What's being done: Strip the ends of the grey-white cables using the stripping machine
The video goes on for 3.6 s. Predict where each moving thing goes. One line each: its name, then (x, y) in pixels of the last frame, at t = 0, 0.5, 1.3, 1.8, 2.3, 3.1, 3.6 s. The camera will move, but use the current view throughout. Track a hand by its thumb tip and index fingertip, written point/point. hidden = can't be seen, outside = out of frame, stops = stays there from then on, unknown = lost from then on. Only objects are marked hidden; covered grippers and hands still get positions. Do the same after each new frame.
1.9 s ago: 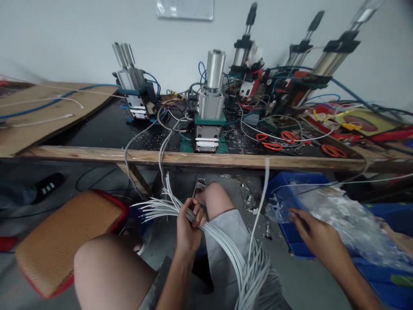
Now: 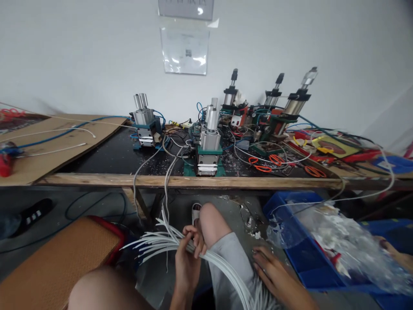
bundle of grey-white cables: (190, 246) (214, 217) (197, 224) (197, 231) (197, 232) (192, 234) (189, 226)
single grey-white cable: hidden hidden (219, 208) (221, 222) (220, 226) (217, 219) (210, 219)
left hand: (194, 229)/(196, 232) (228, 212)/(239, 226) (206, 209)/(208, 217) (207, 215)/(208, 222) (217, 222)/(216, 228) (208, 217)/(209, 224) (205, 211)/(201, 221)
right hand: (255, 261)/(248, 257) (209, 196)/(208, 204) (226, 210)/(222, 215) (228, 224)/(223, 228) (223, 225)/(220, 232) (217, 222)/(215, 233) (218, 224)/(206, 225)

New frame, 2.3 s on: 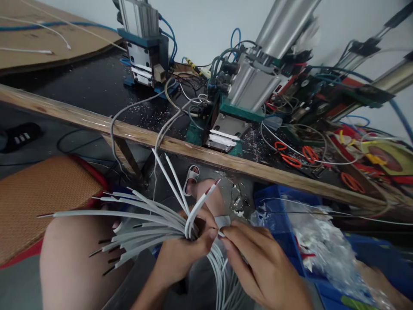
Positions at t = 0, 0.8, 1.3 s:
bundle of grey-white cables: (184, 229) (177, 228) (175, 216)
single grey-white cable: (221, 234) (218, 219) (208, 217)
left hand: (217, 226)/(214, 232) (205, 212)/(204, 219) (203, 203)/(194, 212)
right hand: (227, 238)/(219, 243) (217, 224)/(210, 237) (219, 229)/(200, 227)

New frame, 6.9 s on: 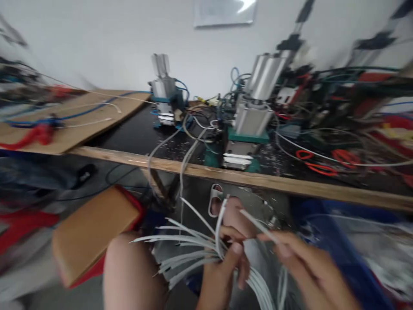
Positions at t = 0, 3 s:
single grey-white cable: (265, 231) (246, 236)
right hand: (278, 256)/(264, 240) (244, 243)/(240, 255)

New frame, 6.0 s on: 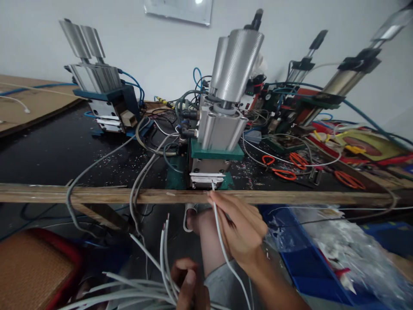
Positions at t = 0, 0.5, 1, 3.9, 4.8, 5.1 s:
single grey-white cable: (217, 222) outside outside hidden (224, 284) outside

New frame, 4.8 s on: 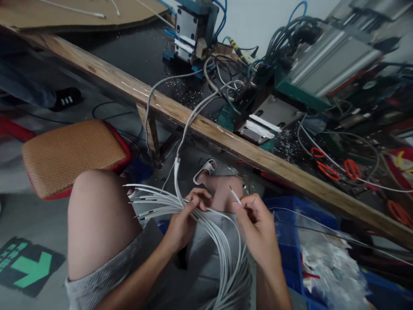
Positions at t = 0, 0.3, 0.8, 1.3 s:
bundle of grey-white cables: (184, 208) (178, 215) (175, 213) (171, 216)
single grey-white cable: (239, 202) (216, 217) (215, 220) (208, 211)
left hand: (201, 196)/(206, 209) (203, 205)/(205, 206) (202, 206)/(201, 213) (199, 204)/(198, 213)
right hand: (231, 202)/(233, 210) (215, 218)/(207, 221) (211, 219)/(205, 221) (204, 214)/(200, 228)

